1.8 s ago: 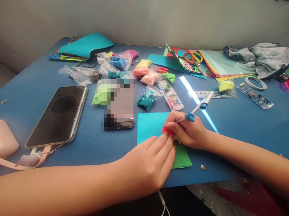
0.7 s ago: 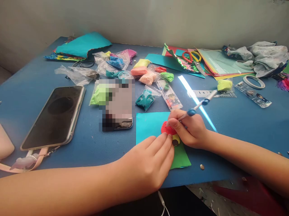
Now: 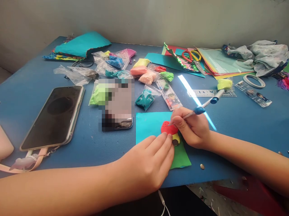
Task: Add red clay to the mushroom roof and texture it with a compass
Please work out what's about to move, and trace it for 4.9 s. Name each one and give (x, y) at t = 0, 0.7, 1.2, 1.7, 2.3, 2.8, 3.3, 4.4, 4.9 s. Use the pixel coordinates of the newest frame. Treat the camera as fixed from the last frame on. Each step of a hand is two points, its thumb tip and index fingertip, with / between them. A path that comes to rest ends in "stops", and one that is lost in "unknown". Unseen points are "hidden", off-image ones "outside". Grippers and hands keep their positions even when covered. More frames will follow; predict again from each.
blue and silver drawing compass: (200, 109) (191, 108) (193, 108) (198, 107) (196, 101) (204, 104) (199, 105) (191, 102) (199, 104)
right hand: (171, 119)/(174, 128) (173, 117)/(174, 127) (175, 116)/(175, 126) (175, 114)/(175, 124) (178, 110)/(177, 121) (179, 111)/(178, 122) (179, 111)/(178, 122) (179, 111)/(179, 123) (180, 113)/(181, 127)

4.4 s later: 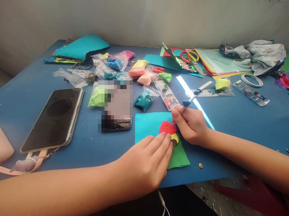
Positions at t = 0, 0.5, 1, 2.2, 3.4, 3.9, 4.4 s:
blue and silver drawing compass: (187, 103) (195, 104) (203, 109) (191, 119) (186, 121) (192, 123) (195, 124)
left hand: (167, 160)/(173, 146) (166, 160)/(174, 146) (166, 163)/(172, 150) (169, 167)/(173, 156) stops
right hand: (176, 111)/(177, 123) (176, 114)/(179, 127) (176, 113)/(174, 122) (164, 126)/(166, 132) (166, 131)/(168, 138) (167, 132)/(169, 138) (169, 132)/(172, 140)

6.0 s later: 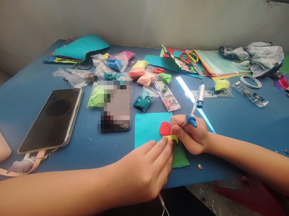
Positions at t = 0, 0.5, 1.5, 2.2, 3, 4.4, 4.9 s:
blue and silver drawing compass: (191, 119) (199, 118) (189, 113) (191, 112) (192, 107) (190, 104) (184, 106)
right hand: (174, 129)/(178, 140) (176, 127)/(180, 137) (174, 122)/(177, 134) (175, 120)/(178, 133) (176, 117)/(179, 130) stops

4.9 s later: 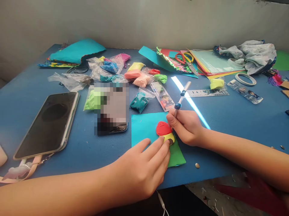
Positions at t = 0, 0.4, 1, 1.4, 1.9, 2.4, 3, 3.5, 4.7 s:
blue and silver drawing compass: (178, 106) (188, 107) (183, 117) (183, 120) (185, 122) (185, 122) (188, 118) (183, 117) (185, 120)
right hand: (170, 115)/(175, 129) (169, 116)/(171, 127) (160, 127)/(161, 131) (160, 129)/(161, 134) (160, 131)/(160, 135) (162, 132)/(163, 138) (161, 128)/(161, 133) (161, 127)/(161, 132) (163, 130)/(164, 137)

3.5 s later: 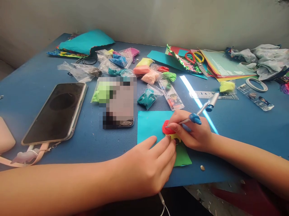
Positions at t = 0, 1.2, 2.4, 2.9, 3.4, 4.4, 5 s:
blue and silver drawing compass: (195, 118) (197, 120) (201, 122) (202, 121) (199, 121) (194, 117) (198, 116)
right hand: (170, 126)/(170, 131) (173, 129)/(173, 135) (173, 130)/(173, 136) (173, 129)/(173, 135) (172, 129)/(172, 134) (171, 124)/(172, 130) (174, 123)/(175, 131)

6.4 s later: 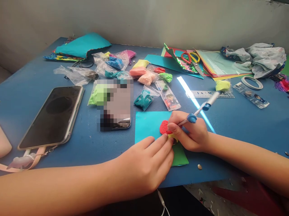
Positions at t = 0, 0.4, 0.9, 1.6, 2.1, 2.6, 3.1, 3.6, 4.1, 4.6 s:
blue and silver drawing compass: (192, 118) (194, 121) (208, 109) (203, 121) (200, 122) (203, 121) (204, 120) (200, 120) (204, 116) (204, 120)
left hand: (168, 163)/(173, 153) (168, 163)/(173, 153) (169, 164)/(173, 153) (168, 164)/(172, 153) (168, 163)/(173, 153) (167, 163)/(173, 153) (168, 163)/(173, 153) (167, 163)/(173, 153) (167, 164)/(173, 152) (166, 156)/(174, 141)
right hand: (171, 126)/(172, 134) (171, 130)/(172, 137) (180, 115)/(176, 123) (172, 120)/(174, 135) (173, 121)/(175, 135) (174, 120)/(175, 134) (172, 118)/(175, 133) (171, 118)/(176, 133) (174, 116)/(176, 130) (177, 116)/(187, 132)

